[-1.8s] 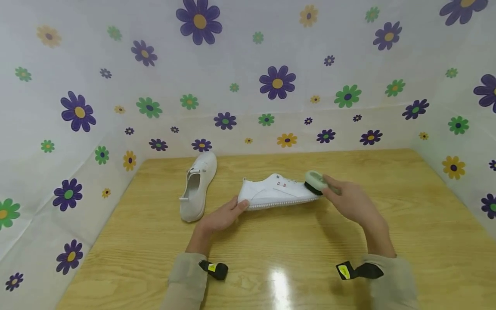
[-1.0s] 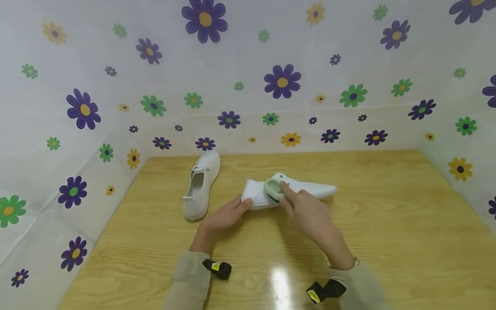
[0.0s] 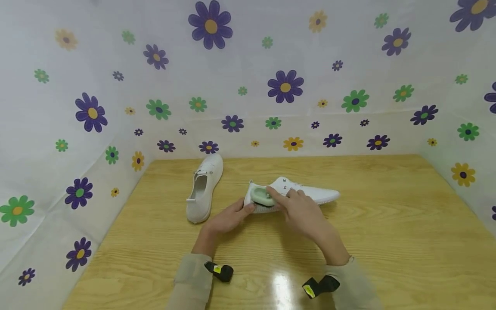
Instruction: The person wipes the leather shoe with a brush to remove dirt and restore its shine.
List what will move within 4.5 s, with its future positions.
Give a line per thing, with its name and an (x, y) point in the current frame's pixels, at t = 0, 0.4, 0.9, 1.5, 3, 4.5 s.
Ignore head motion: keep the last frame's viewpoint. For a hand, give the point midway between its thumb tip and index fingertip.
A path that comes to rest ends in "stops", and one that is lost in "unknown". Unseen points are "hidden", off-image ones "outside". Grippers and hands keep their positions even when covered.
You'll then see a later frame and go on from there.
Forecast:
white leather shoe: (288, 187) (287, 186) (282, 183) (274, 197) (270, 197) (289, 196)
pale green shoe brush: (267, 198) (268, 197) (262, 187) (294, 195) (288, 193) (340, 186)
right hand: (264, 194) (267, 195) (256, 187) (286, 191) (286, 190) (330, 186)

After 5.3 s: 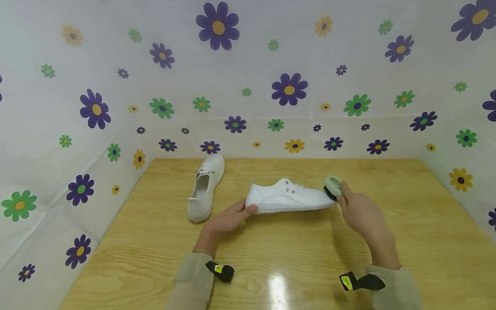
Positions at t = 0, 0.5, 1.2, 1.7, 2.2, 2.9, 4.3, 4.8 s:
white leather shoe: (291, 197) (293, 191) (292, 193) (288, 197) (277, 204) (280, 197) (288, 203) (292, 207)
pale green shoe brush: (336, 189) (273, 195) (272, 194) (317, 194) (288, 193) (302, 193) (324, 201) (340, 197)
left hand: (248, 197) (247, 197) (247, 199) (246, 199) (247, 199) (247, 199) (249, 204) (249, 208)
right hand: (323, 187) (273, 197) (272, 198) (309, 194) (286, 193) (298, 193) (319, 199) (331, 197)

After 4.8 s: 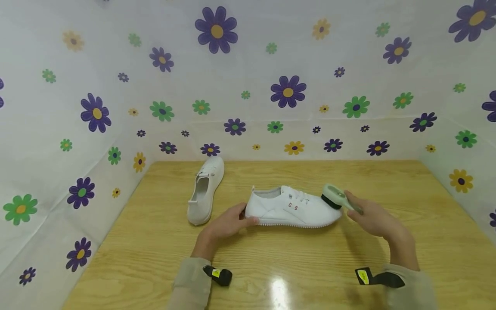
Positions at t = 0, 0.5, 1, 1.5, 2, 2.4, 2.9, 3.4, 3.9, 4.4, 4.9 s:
pale green shoe brush: (339, 198) (339, 202) (329, 202) (327, 195) (334, 195) (343, 198) (337, 206) (325, 204) (332, 196) (326, 198) (321, 201)
right hand: (330, 199) (331, 202) (322, 202) (318, 199) (321, 209) (328, 213) (328, 220) (319, 219) (322, 212) (319, 215) (315, 216)

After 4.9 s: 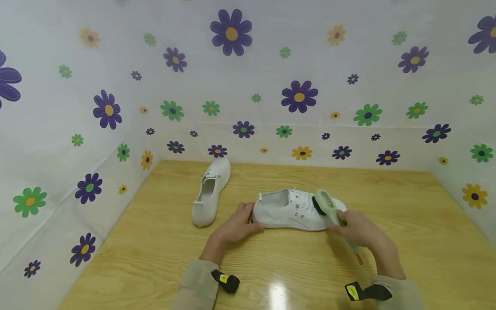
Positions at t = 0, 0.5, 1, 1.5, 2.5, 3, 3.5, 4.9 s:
pale green shoe brush: (329, 208) (332, 209) (332, 214) (338, 216) (341, 217) (334, 212) (333, 205) (344, 200)
right hand: (322, 223) (323, 225) (324, 229) (327, 229) (328, 229) (324, 226) (322, 220) (334, 204)

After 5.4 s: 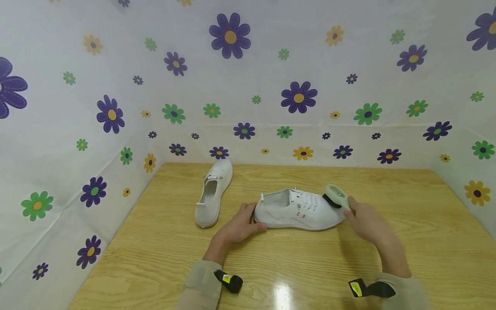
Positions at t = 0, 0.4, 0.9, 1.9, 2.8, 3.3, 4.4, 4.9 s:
pale green shoe brush: (339, 198) (332, 195) (355, 202) (337, 199) (339, 197) (354, 193) (345, 198) (324, 197)
left hand: (256, 210) (256, 209) (256, 209) (252, 203) (254, 199) (254, 197) stops
right hand: (333, 200) (327, 199) (344, 204) (332, 203) (333, 201) (345, 197) (337, 205) (320, 211)

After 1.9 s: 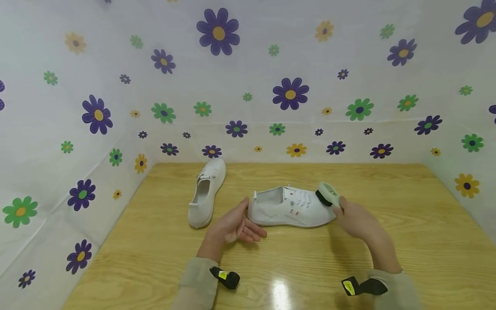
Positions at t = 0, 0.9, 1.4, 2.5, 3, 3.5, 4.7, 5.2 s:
pale green shoe brush: (330, 195) (332, 194) (347, 190) (337, 195) (317, 195) (320, 194) (334, 194) (339, 194)
right hand: (325, 200) (326, 198) (338, 193) (330, 202) (313, 208) (313, 207) (322, 205) (325, 204)

